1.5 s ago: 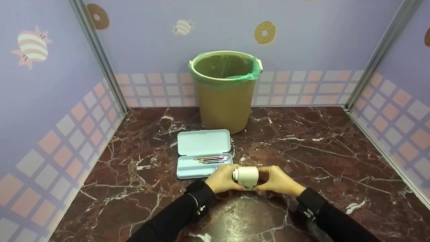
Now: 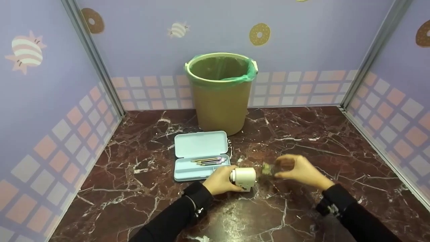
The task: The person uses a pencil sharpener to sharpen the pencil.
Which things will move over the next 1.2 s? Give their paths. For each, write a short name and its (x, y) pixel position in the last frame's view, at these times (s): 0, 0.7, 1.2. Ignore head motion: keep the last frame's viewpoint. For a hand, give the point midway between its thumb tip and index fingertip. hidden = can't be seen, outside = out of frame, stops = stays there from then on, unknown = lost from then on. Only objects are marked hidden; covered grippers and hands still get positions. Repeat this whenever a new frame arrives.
clear plastic shavings drawer: (268, 171) (265, 80) hidden
right hand: (273, 165) (268, 80) unknown

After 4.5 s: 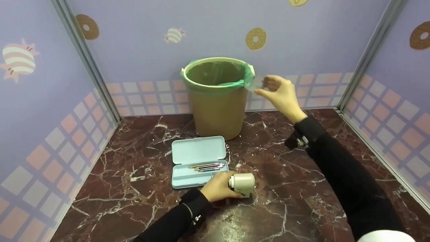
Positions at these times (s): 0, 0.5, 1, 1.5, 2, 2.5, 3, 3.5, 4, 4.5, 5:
white pencil sharpener: (243, 184) (243, 184) (243, 184) (243, 184) (243, 184) (243, 184) (243, 184) (243, 184) (268, 159) (295, 146) (306, 143)
clear plastic shavings drawer: (255, 83) (263, 131) (264, 179) (261, 190) (256, 189) hidden hidden hidden hidden hidden hidden
left hand: (239, 186) (239, 186) (239, 187) (239, 187) (239, 186) (239, 187) (238, 187) (239, 185) (225, 152) (203, 136) (199, 135)
right hand: (256, 83) (267, 131) (270, 175) (262, 186) (254, 185) (247, 186) (245, 186) (245, 185) (272, 163) (295, 152) (304, 149)

